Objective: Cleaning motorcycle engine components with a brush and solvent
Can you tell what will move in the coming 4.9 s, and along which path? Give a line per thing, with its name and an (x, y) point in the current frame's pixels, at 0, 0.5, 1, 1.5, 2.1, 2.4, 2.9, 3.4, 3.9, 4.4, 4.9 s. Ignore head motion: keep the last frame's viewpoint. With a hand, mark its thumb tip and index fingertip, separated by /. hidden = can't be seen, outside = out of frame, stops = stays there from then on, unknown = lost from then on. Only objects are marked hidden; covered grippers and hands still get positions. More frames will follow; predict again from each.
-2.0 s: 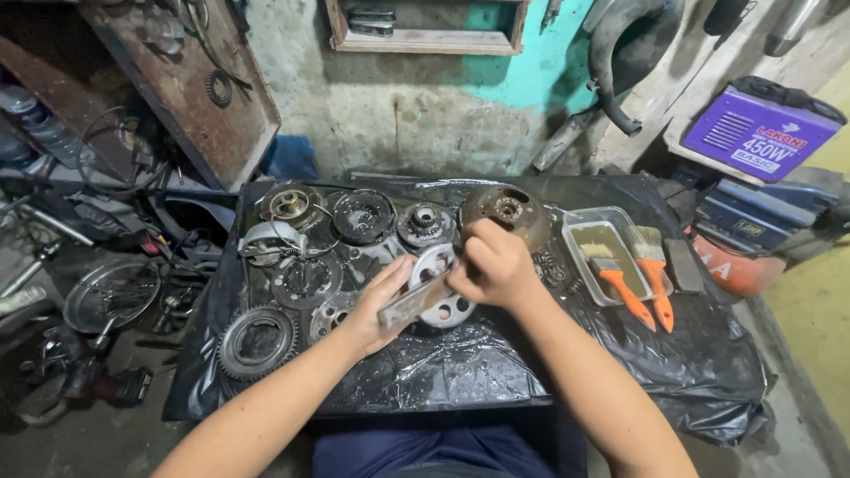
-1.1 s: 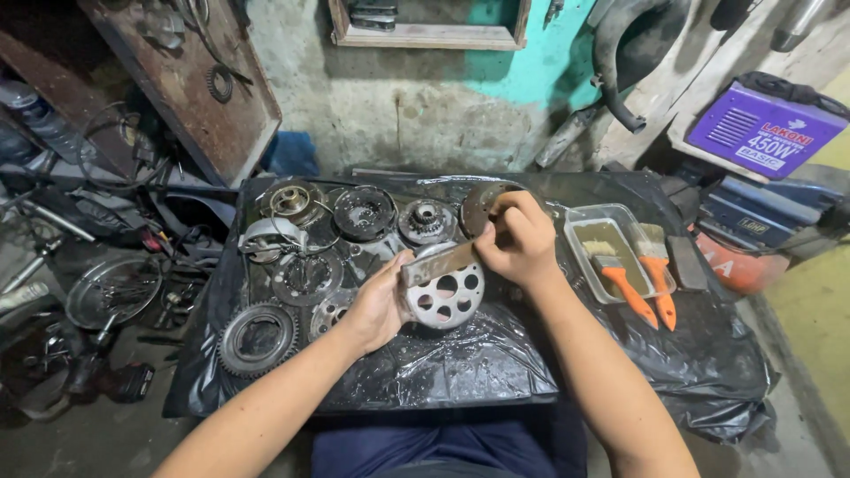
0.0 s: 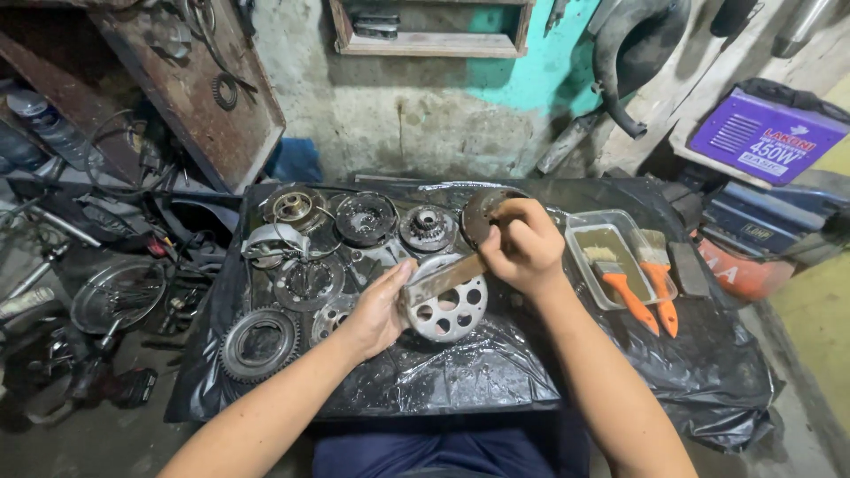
silver round clutch housing with holes: (445, 299) (449, 304) (447, 306) (444, 297) (442, 295) (442, 292) (439, 291) (446, 300) (444, 295) (434, 281) (426, 272)
wooden-handled wire brush: (458, 272) (446, 285) (429, 313) (429, 310) (430, 310) (462, 281) (453, 295) (452, 280) (457, 274) (453, 289) (450, 292)
left hand: (411, 267)/(424, 272) (414, 267)/(423, 277) (421, 272)/(429, 286) (413, 260)/(420, 280) (412, 259)/(417, 280) (407, 256)/(415, 276) (405, 254)/(411, 274) (418, 270)/(428, 280) (409, 264)/(418, 278) (394, 254)/(404, 264) (386, 243)/(398, 252)
right hand: (493, 222)/(512, 247) (480, 224)/(500, 255) (453, 246)/(478, 279) (460, 245)/(479, 274) (460, 245)/(478, 275) (502, 221)/(517, 249) (491, 230)/(506, 258) (487, 214)/(506, 247) (494, 213)/(511, 246) (483, 223)/(503, 253) (479, 225)/(500, 253)

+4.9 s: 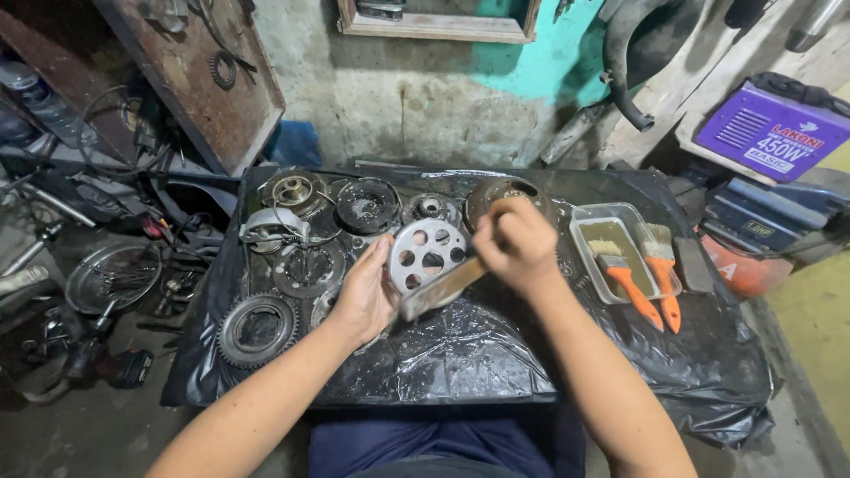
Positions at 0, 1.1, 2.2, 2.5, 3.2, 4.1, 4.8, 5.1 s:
silver round clutch housing with holes: (429, 262) (448, 293) (428, 266) (425, 262) (445, 288) (453, 305) (438, 280) (436, 279)
wooden-handled wire brush: (453, 283) (451, 274) (457, 274) (423, 307) (439, 300) (467, 268) (464, 283) (447, 296)
left hand: (388, 231)/(401, 241) (419, 261)/(428, 270) (385, 237)/(398, 246) (387, 234)/(399, 241) (417, 253)/(425, 270) (423, 268)/(434, 271) (400, 243)/(409, 257) (400, 245)/(409, 259)
right hand: (484, 215)/(504, 245) (486, 208)/(502, 241) (487, 210)/(505, 235) (447, 238)/(464, 261) (466, 231)/(479, 254) (504, 203)/(517, 230) (497, 217)/(511, 243) (476, 226)/(490, 249)

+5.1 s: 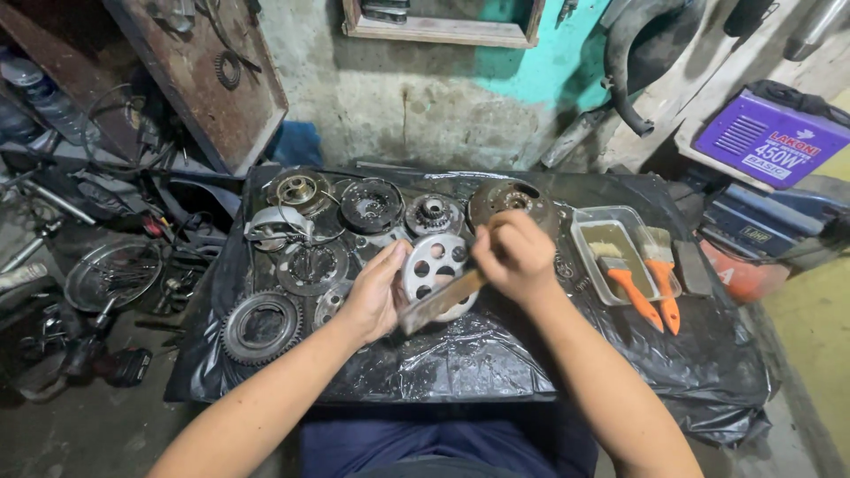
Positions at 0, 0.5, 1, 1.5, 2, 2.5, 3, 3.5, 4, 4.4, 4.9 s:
silver round clutch housing with holes: (440, 278) (440, 278) (437, 267) (424, 257) (426, 204) (439, 231) (441, 238) (457, 250) (460, 252) (458, 255) (462, 260)
wooden-handled wire brush: (452, 295) (434, 301) (451, 262) (441, 248) (418, 177) (452, 210) (443, 227) (482, 223) (485, 225) (454, 251) (448, 256)
left hand: (405, 244)/(413, 258) (408, 245)/(418, 260) (393, 234)/(405, 246) (382, 231)/(395, 238) (379, 181)/(393, 183) (396, 203)/(409, 211) (397, 202)/(410, 217) (417, 218)/(427, 234) (423, 219)/(434, 233) (426, 215)/(434, 230) (443, 215)/(454, 245)
right hand: (481, 226)/(494, 249) (450, 242)/(471, 259) (491, 222)/(500, 242) (450, 279)/(481, 251) (457, 183)/(450, 156) (485, 198)/(480, 178) (485, 198)/(492, 196) (514, 172)/(529, 185) (529, 173)/(520, 163) (503, 183)/(492, 174) (500, 186)/(494, 177)

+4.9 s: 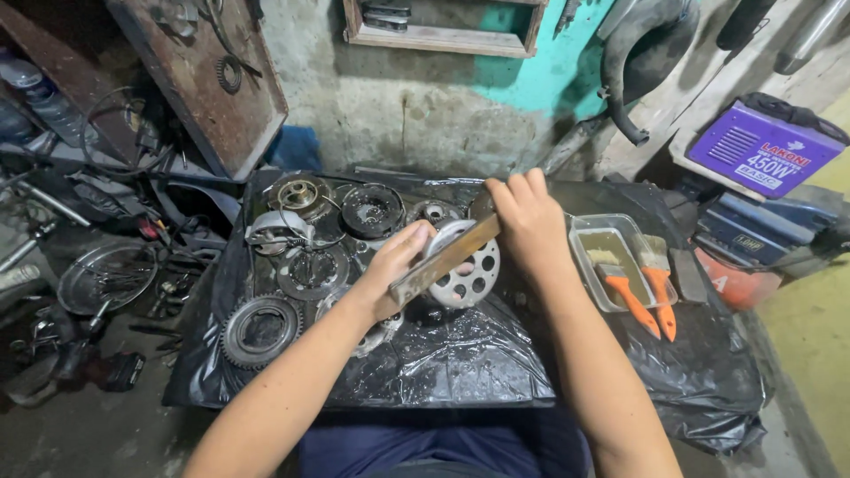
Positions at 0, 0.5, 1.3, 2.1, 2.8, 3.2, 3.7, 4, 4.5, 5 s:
silver round clutch housing with holes: (461, 266) (461, 267) (459, 267) (384, 205) (397, 213) (398, 215) (420, 231) (427, 239) (427, 240) (410, 222)
wooden-handled wire brush: (446, 262) (447, 275) (479, 246) (477, 249) (461, 279) stops
orange-handled paintbrush: (622, 288) (622, 288) (622, 288) (622, 288) (620, 278) (626, 268) (542, 215) (464, 238) (482, 216) (480, 223)
left hand: (443, 221)/(453, 251) (431, 234)/(443, 249) (425, 228)/(436, 245) (347, 190)/(353, 203) (367, 202)/(365, 210) (367, 204)/(364, 210) (400, 215)/(398, 224) (402, 219)/(410, 227) (405, 216)/(410, 226) (378, 206)/(387, 212)
right hand: (498, 193)/(492, 184) (487, 200)/(480, 196) (527, 183)/(520, 181) (526, 245)/(523, 232) (616, 282)/(631, 270) (630, 282)/(637, 279) (553, 236)/(550, 195) (468, 257)/(461, 222) (491, 230)/(485, 207) (485, 238)/(479, 215)

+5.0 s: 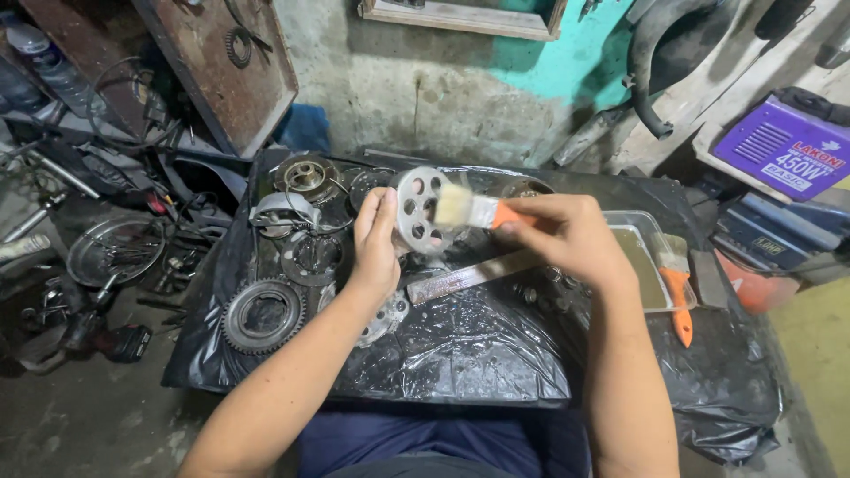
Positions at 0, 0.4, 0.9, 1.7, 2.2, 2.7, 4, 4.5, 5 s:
orange-handled paintbrush: (502, 215) (514, 215) (509, 216) (475, 219) (475, 227) (469, 232) (501, 214) (486, 218) (484, 216)
left hand: (392, 192)/(401, 197) (388, 186)/(399, 192) (379, 192)/(397, 199) (391, 194)/(410, 205) (375, 193)/(393, 199) (371, 190)/(388, 193) (374, 192)/(387, 199) (378, 194)/(387, 199) (382, 196)/(389, 201)
right hand: (503, 230)/(498, 206) (520, 228)/(516, 210) (514, 226)/(516, 210) (477, 230)/(472, 210) (478, 239)/(472, 219) (471, 244)/(466, 223) (508, 230)/(508, 213) (495, 230)/(490, 216) (492, 229)/(489, 214)

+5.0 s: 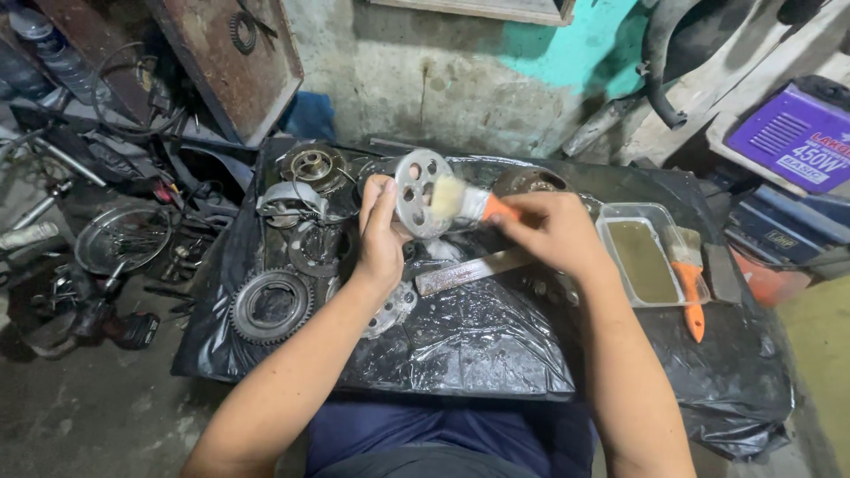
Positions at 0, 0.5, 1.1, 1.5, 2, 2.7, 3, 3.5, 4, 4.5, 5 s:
silver round clutch housing with holes: (424, 193) (425, 195) (429, 200) (447, 222) (452, 227) (433, 214) (429, 211) (433, 217) stops
orange-handled paintbrush: (493, 207) (495, 206) (509, 186) (504, 188) (468, 245) (479, 222) (486, 209) (465, 219) (484, 219) (491, 224) (493, 208)
left hand: (388, 186)/(396, 192) (392, 188)/(399, 192) (415, 192)/(405, 187) (409, 183)/(418, 195) (427, 194)/(457, 194) (383, 178)/(446, 186) (380, 170)/(434, 172) (383, 178)/(436, 181) stops
right hand: (501, 221)/(497, 206) (502, 220)/(499, 206) (513, 199)/(510, 196) (478, 221)/(489, 226) (457, 259)/(473, 252) (498, 230)/(496, 208) (513, 214)/(526, 197) (497, 206)/(488, 204) (514, 198)/(510, 198) (514, 198)/(514, 198) (513, 197)/(516, 191)

